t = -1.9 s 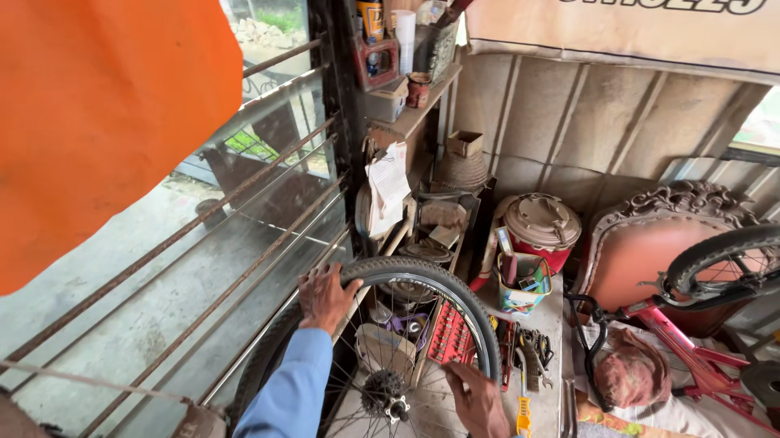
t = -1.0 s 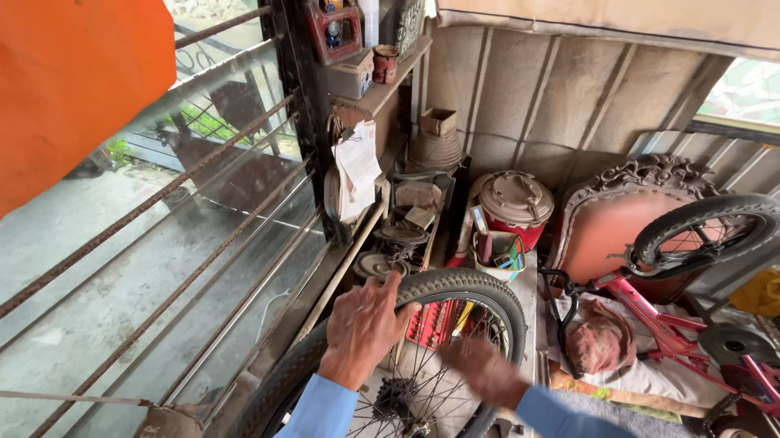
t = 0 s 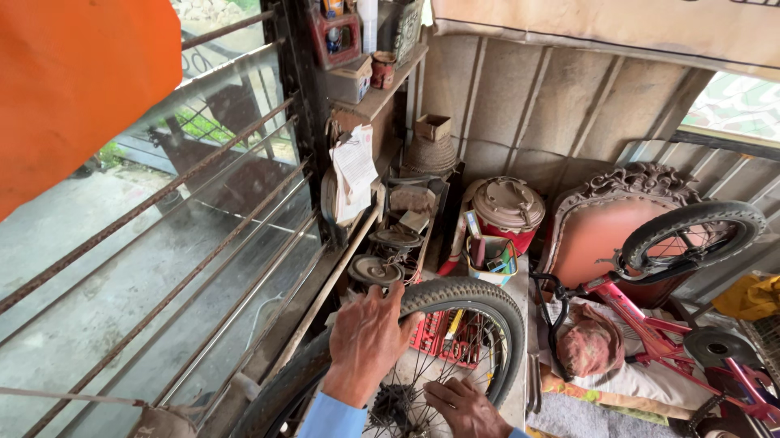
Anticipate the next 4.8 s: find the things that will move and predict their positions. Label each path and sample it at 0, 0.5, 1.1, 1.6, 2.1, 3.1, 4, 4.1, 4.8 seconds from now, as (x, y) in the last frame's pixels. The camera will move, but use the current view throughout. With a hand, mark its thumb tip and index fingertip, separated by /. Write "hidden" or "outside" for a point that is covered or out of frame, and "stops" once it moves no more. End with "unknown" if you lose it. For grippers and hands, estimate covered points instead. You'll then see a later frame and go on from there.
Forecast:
small brown piece of sandpaper: hidden hidden hidden hidden hidden (413, 393) (414, 387) (414, 384) (415, 340)
right hand: (438, 418)/(431, 396) (459, 366)/(445, 357) (465, 352)/(453, 344) (459, 344)/(453, 335) (432, 432)/(422, 416) (419, 399)/(414, 391) (425, 390)/(416, 384) (433, 366)/(424, 362) (417, 344)/(412, 340)

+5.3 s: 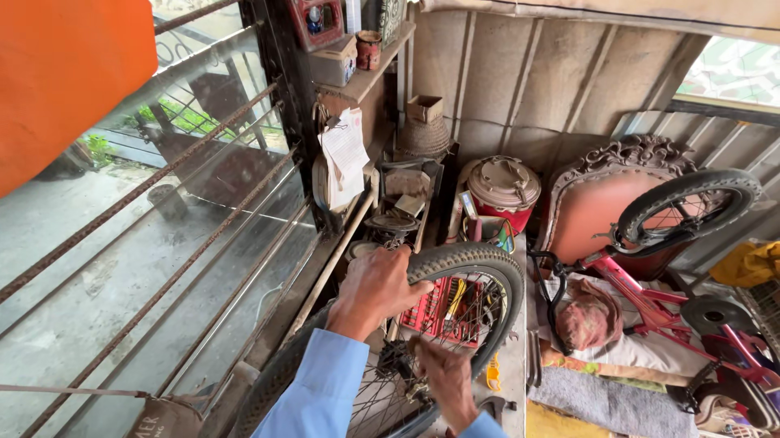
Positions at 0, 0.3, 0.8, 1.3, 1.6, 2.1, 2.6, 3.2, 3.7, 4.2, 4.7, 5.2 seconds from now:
small brown piece of sandpaper: (413, 343) (431, 304) (423, 324) (414, 349) (431, 300) (415, 347) (419, 331) (429, 300) (430, 296) (411, 347) (415, 330) (428, 290)
right hand: (422, 350)/(422, 345) (436, 306)/(433, 295) (430, 328)/(426, 319) (418, 355)/(416, 346) (438, 309)/(434, 299) (423, 350)/(422, 342) (426, 339)/(424, 332) (436, 306)/(431, 295) (440, 303)/(436, 294) (420, 350)/(418, 343) (425, 340)/(423, 330) (437, 298)/(434, 288)

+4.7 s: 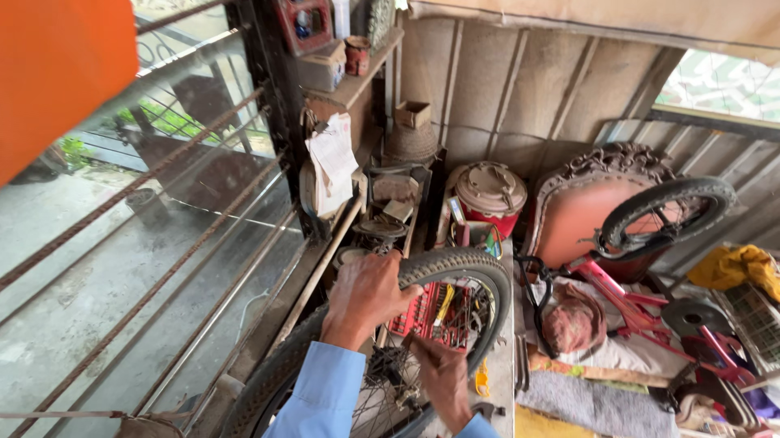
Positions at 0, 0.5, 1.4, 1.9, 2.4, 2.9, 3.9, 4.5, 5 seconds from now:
small brown piece of sandpaper: (408, 341) (421, 300) (422, 298) (422, 345) hidden hidden hidden hidden (404, 323)
right hand: (419, 351)/(416, 340) (431, 307)/(427, 297) (433, 303)/(427, 294) (432, 350)/(423, 339) (441, 338)/(418, 328) (450, 306)/(432, 304) (430, 354)/(413, 357) (433, 357)/(409, 355) (415, 327)/(408, 317)

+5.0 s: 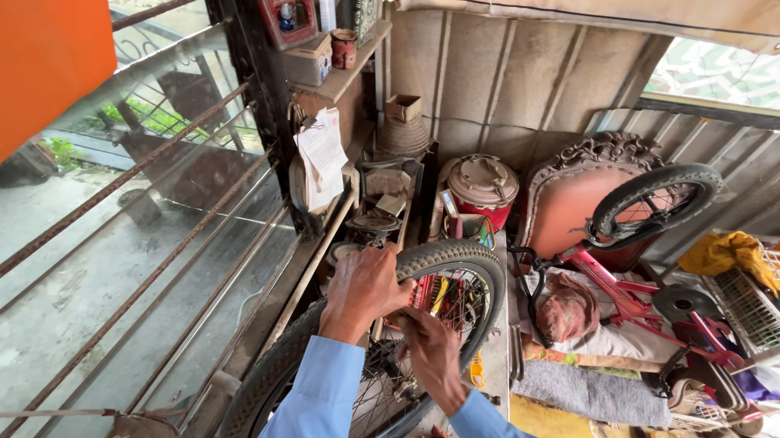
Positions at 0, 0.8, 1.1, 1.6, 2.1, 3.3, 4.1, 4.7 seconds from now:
small brown piece of sandpaper: (396, 316) (389, 339) (386, 347) hidden hidden hidden (411, 341) (417, 335)
left hand: (409, 285)/(389, 265) (416, 284)/(396, 260) (407, 290)/(390, 267) (417, 287)/(396, 267) (422, 286)/(401, 263) (416, 284)/(398, 266) (429, 291)/(406, 271) (431, 291)/(409, 271)
right hand: (406, 320)/(400, 311) (394, 323)/(390, 318) (399, 351)/(397, 342) (399, 329)/(395, 329) (400, 324)/(396, 319) (395, 332)/(393, 316) (391, 338)/(397, 332) (404, 331)/(407, 327)

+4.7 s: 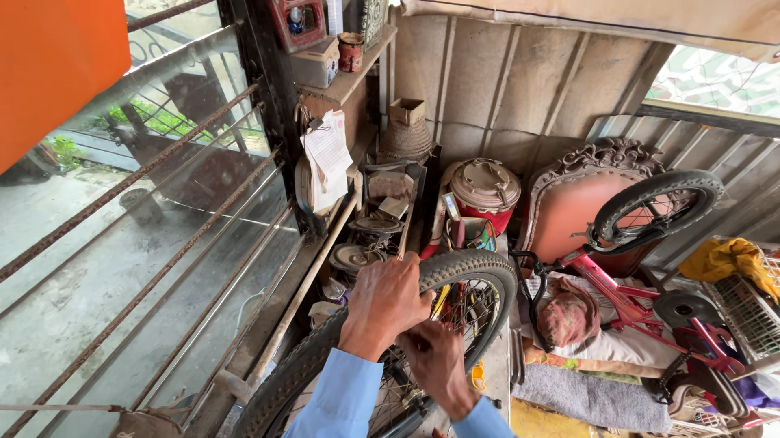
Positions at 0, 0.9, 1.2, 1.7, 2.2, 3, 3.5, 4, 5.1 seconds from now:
small brown piece of sandpaper: (416, 339) (410, 347) (409, 336) (417, 335) (437, 375) (414, 377) (414, 373) hidden hidden
right hand: (402, 335)/(405, 331) (407, 353)/(407, 344) (405, 338)/(398, 335) (418, 328)/(407, 325) (448, 373)/(445, 359) (414, 381)/(414, 373) (414, 380)/(410, 373) (485, 306)/(461, 293) (447, 383)/(428, 369)

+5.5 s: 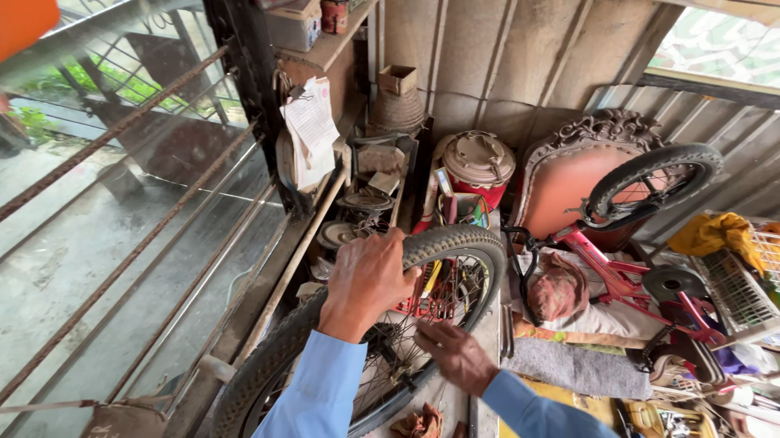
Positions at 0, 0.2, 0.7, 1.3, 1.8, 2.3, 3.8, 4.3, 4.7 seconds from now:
small brown piece of sandpaper: hidden hidden hidden hidden (399, 350) (408, 323) (400, 317) hidden hidden
right hand: (436, 345)/(418, 335) (426, 361)/(406, 352) (428, 353)/(410, 352) (437, 338)/(420, 331) (406, 357)/(404, 341) (413, 329)/(409, 321) (409, 324)/(400, 319) (429, 301)/(410, 290) (421, 339)/(400, 328)

